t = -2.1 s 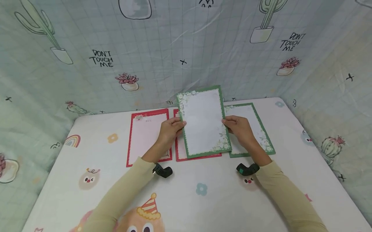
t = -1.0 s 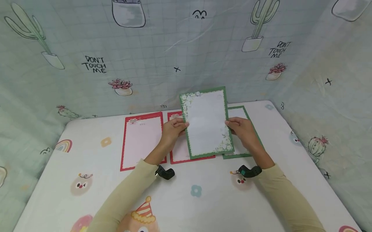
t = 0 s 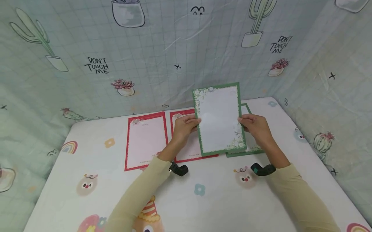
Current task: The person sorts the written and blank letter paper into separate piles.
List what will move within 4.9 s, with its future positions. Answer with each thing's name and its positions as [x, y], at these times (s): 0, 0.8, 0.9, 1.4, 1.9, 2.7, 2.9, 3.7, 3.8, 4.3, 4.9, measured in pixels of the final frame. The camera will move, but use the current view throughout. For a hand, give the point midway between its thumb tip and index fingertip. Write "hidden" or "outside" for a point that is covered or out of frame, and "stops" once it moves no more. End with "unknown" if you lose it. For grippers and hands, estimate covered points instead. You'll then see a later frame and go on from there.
green-bordered letter paper: [219, 119] [232, 125] [234, 125] [240, 129] [241, 126] [239, 125] stops
left hand: [199, 119] [212, 124] [215, 125] [220, 127] [221, 124] [219, 123] [219, 123] [219, 124] [218, 124] [214, 123] [211, 125]
right hand: [238, 118] [251, 122] [253, 124] [259, 127] [261, 123] [258, 123] stops

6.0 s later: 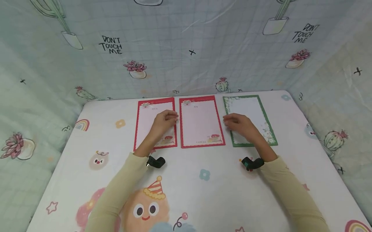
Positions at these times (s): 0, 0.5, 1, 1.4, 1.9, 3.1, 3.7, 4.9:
red-bordered letter paper: [201, 121] [201, 119] [204, 120] [204, 120] [204, 120] [195, 121] [183, 124] [165, 129]
left hand: [175, 117] [177, 116] [181, 115] [181, 117] [182, 117] [172, 122] [160, 124] [140, 128]
right hand: [224, 121] [219, 117] [220, 116] [220, 116] [221, 116] [213, 118] [201, 122] [180, 124]

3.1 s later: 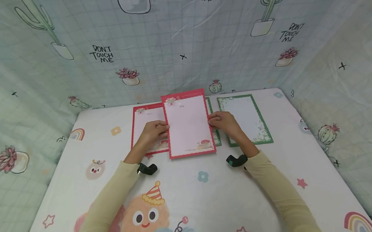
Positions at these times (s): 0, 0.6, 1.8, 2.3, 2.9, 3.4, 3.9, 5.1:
red-bordered letter paper: [188, 124] [177, 127] [158, 133] [153, 132] [150, 131] [149, 130] stops
left hand: [167, 126] [155, 128] [136, 134] [131, 132] [128, 131] [127, 129] [126, 127] [129, 125]
right hand: [208, 120] [196, 124] [175, 128] [172, 128] [169, 127] [167, 126] [167, 124] [167, 122]

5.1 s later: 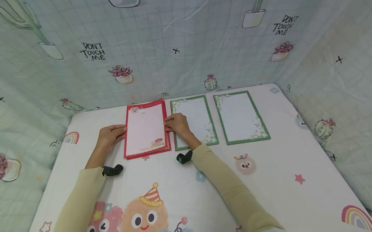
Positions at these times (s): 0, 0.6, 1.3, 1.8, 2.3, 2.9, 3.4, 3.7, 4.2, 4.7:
left hand: [124, 127] [123, 126] [124, 128] [124, 129] [136, 126] [155, 129] [163, 128] [166, 126] [170, 124] [171, 123]
right hand: [163, 122] [163, 122] [163, 121] [166, 118] [182, 113] [203, 116] [210, 118] stops

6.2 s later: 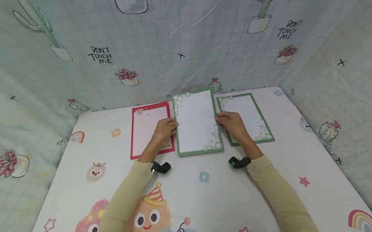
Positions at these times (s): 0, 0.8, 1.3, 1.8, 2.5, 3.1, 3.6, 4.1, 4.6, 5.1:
green-bordered letter paper: [197, 122] [200, 117] [210, 114] [219, 113] [227, 111] [233, 110] [243, 110] [248, 113] [247, 116] [245, 116]
left hand: [176, 121] [178, 117] [187, 116] [196, 114] [204, 113] [210, 112] [219, 111] [226, 114] [226, 116] [223, 115]
right hand: [215, 116] [220, 115] [229, 113] [239, 112] [247, 110] [253, 109] [262, 107] [266, 108] [264, 111] [263, 112]

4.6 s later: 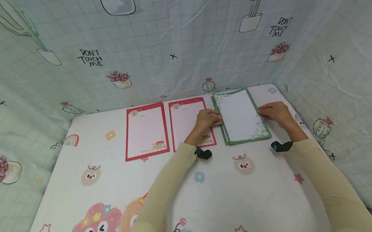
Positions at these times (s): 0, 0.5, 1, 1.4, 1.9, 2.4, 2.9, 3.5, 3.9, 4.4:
left hand: [220, 115] [217, 115] [211, 115] [184, 113] [168, 119] [168, 119] [172, 118] [169, 119] stops
right hand: [258, 110] [257, 111] [258, 109] [242, 110] [217, 117] [208, 119] [205, 117] [206, 114] stops

